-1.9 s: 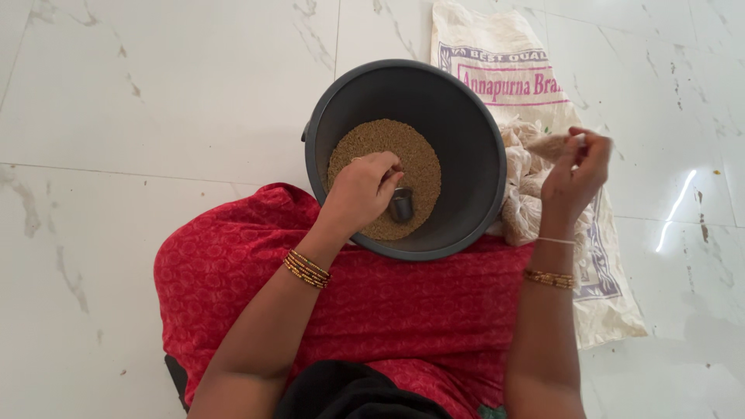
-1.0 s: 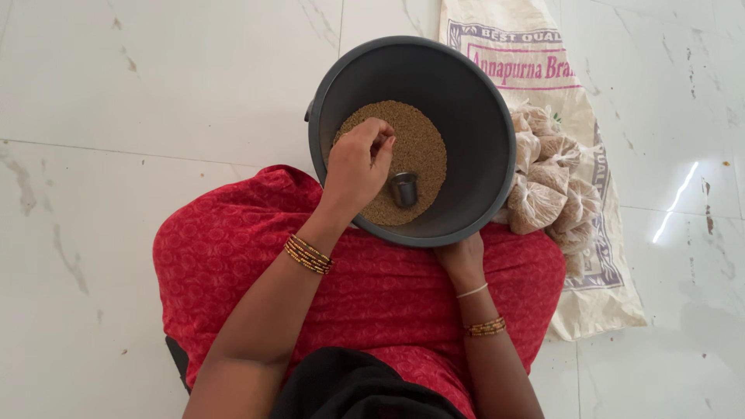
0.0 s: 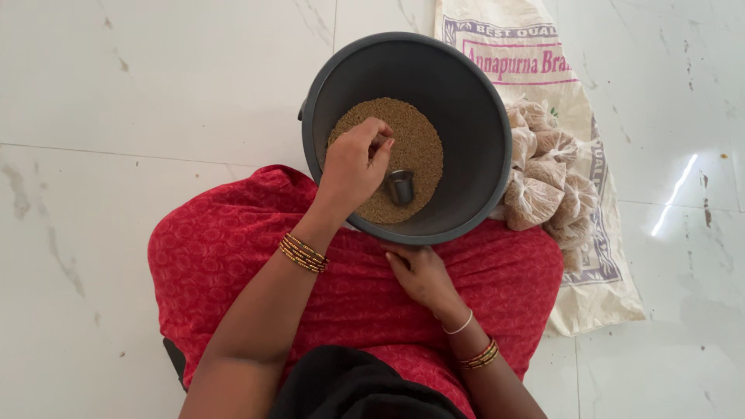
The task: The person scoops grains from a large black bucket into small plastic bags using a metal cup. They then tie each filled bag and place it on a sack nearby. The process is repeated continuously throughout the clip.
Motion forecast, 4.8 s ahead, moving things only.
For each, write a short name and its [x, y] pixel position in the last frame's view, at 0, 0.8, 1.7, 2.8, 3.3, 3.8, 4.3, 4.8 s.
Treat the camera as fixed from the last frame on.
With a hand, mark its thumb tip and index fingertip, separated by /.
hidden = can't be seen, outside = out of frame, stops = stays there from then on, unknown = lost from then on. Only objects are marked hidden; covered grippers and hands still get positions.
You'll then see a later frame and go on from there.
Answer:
small clear plastic bag: hidden [395, 223] [404, 148] [429, 155] [422, 163] [427, 154] [428, 155] [425, 166]
left hand: [390, 142]/[387, 134] [414, 158]/[414, 150] [384, 130]/[376, 130] [390, 139]/[381, 117] [388, 138]/[385, 129] [388, 143]/[385, 109] [393, 143]/[398, 140] [381, 126]/[384, 136]
right hand: [393, 259]/[390, 247] [412, 224]/[413, 198] [462, 160]/[468, 152] [461, 158]/[469, 153] [457, 164]/[471, 160] [464, 158]/[455, 157] [443, 171]/[453, 161] [482, 167]/[471, 173]

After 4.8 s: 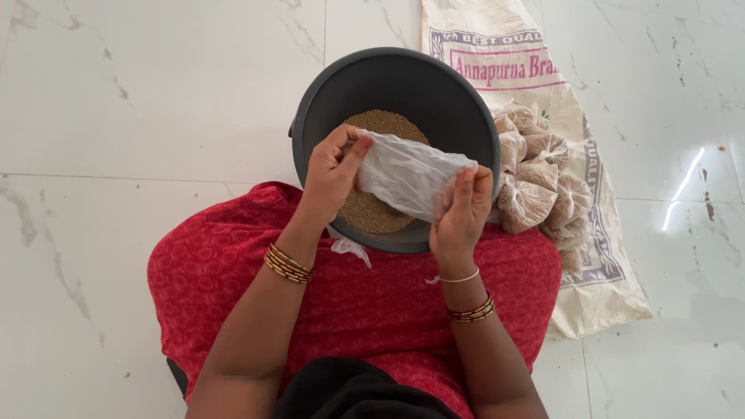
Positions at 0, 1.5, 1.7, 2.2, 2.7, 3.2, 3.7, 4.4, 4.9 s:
small clear plastic bag: [412, 176] [405, 158] [403, 153] [401, 146] [378, 127] [378, 155] [372, 147] stops
small metal cup: [394, 202] [394, 202] [394, 202] [394, 202] [394, 202] [394, 202] [395, 203] [400, 157] [407, 106]
left hand: [366, 139]/[370, 148] [374, 157]/[380, 117] [363, 158]/[369, 105] [346, 136]/[351, 124] [404, 190]/[401, 159] [364, 164]/[368, 158] [351, 159]/[352, 154] [347, 159]/[350, 154] [354, 162]/[365, 149]
right hand: [469, 174]/[458, 181] [452, 162]/[430, 134] [468, 160]/[441, 133] [431, 171]/[449, 137] [441, 169]/[421, 133] [420, 173]/[412, 165] [404, 207]/[397, 196] [369, 159]/[374, 149] [411, 134]/[422, 127]

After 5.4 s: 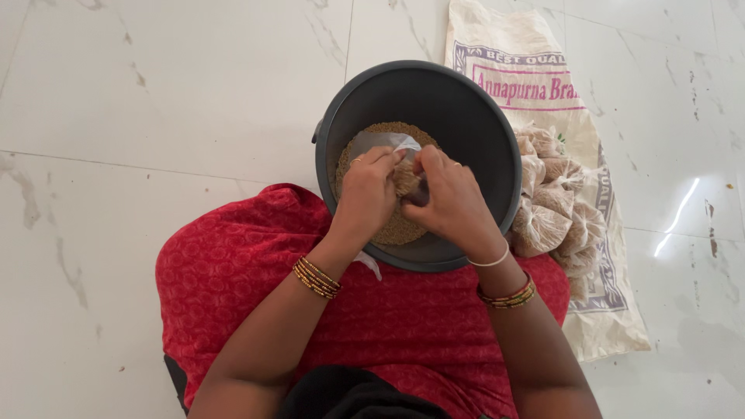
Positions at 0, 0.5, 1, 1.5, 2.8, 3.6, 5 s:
small clear plastic bag: [390, 149] [395, 162] [401, 170] [398, 170] [395, 168] [394, 175] [429, 203]
small metal cup: [409, 180] [406, 181] [432, 186] [433, 208] [408, 189] [411, 179] hidden
left hand: [388, 173]/[404, 151] [389, 167]/[397, 149] [382, 163]/[390, 145] [379, 162]/[385, 145] [385, 171]/[393, 156] [383, 171]/[390, 155] [420, 250]/[405, 214]
right hand: [404, 199]/[417, 165] [410, 197]/[400, 157] [430, 203]/[435, 161] [416, 194]/[419, 186] [404, 207]/[415, 168] [407, 201]/[415, 157] [464, 198]/[460, 206]

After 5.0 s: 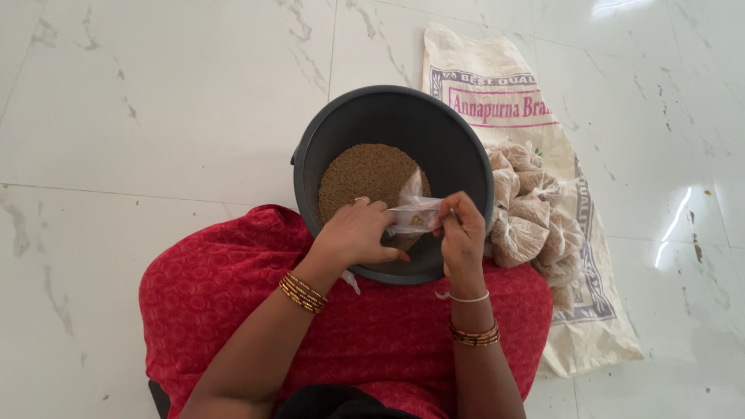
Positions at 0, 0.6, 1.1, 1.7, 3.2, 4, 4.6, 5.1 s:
small clear plastic bag: [411, 212] [392, 205] [399, 218] [424, 226] [400, 215] [409, 206] [400, 239] [402, 240]
left hand: [404, 258]/[389, 224] [383, 185]/[372, 198] [387, 195]/[375, 194] [401, 214]/[427, 190] [386, 192]/[379, 201] [406, 232]/[396, 237] [404, 213]/[396, 215] [405, 203]/[400, 212]
right hand: [444, 206]/[439, 214] [396, 218]/[394, 208] [438, 203]/[428, 220] [465, 199]/[450, 211] [423, 211]/[420, 208] [426, 199]/[426, 200] [408, 219]/[415, 220] [402, 223]/[413, 224]

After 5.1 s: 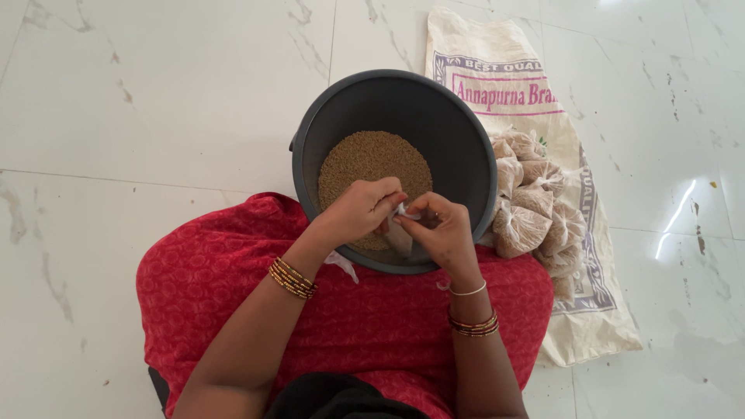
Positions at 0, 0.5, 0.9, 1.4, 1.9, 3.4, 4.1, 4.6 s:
small clear plastic bag: [398, 234] [389, 228] [382, 224] [394, 214] [404, 214] [398, 224] [392, 221] [398, 233]
left hand: [401, 196]/[396, 206] [401, 196]/[393, 207] [394, 190]/[388, 202] [398, 210]/[401, 171] [401, 203]/[392, 198] [405, 224]/[408, 225] [400, 197]/[398, 198] [402, 198]/[402, 206]
right hand: [398, 217]/[409, 218] [399, 220]/[406, 216] [394, 215]/[397, 210] [406, 209]/[404, 203] [431, 193]/[434, 204] [414, 200]/[419, 206] [409, 206]/[416, 209] [400, 216]/[406, 214]

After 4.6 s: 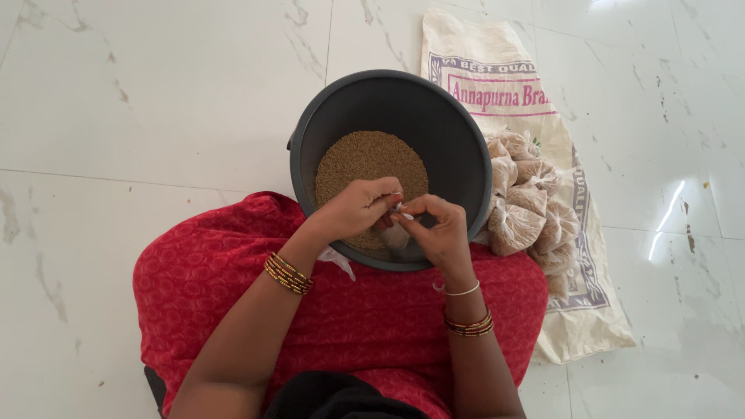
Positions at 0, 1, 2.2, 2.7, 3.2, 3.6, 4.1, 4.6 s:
small clear plastic bag: [396, 233] [385, 223] [393, 225] [387, 228] [398, 222] [397, 227] [378, 208] [379, 209]
left hand: [399, 197]/[399, 206] [397, 196]/[396, 204] [390, 209]/[396, 200] [383, 209]/[392, 205] [401, 210]/[410, 191] [404, 212]/[409, 204] [384, 180]/[385, 176] [385, 178]/[383, 176]
right hand: [397, 216]/[403, 213] [400, 214]/[408, 212] [398, 209]/[403, 209] [393, 223]/[394, 228] [413, 205]/[404, 204] [410, 210]/[406, 209] [397, 212]/[406, 214] [404, 204]/[409, 203]

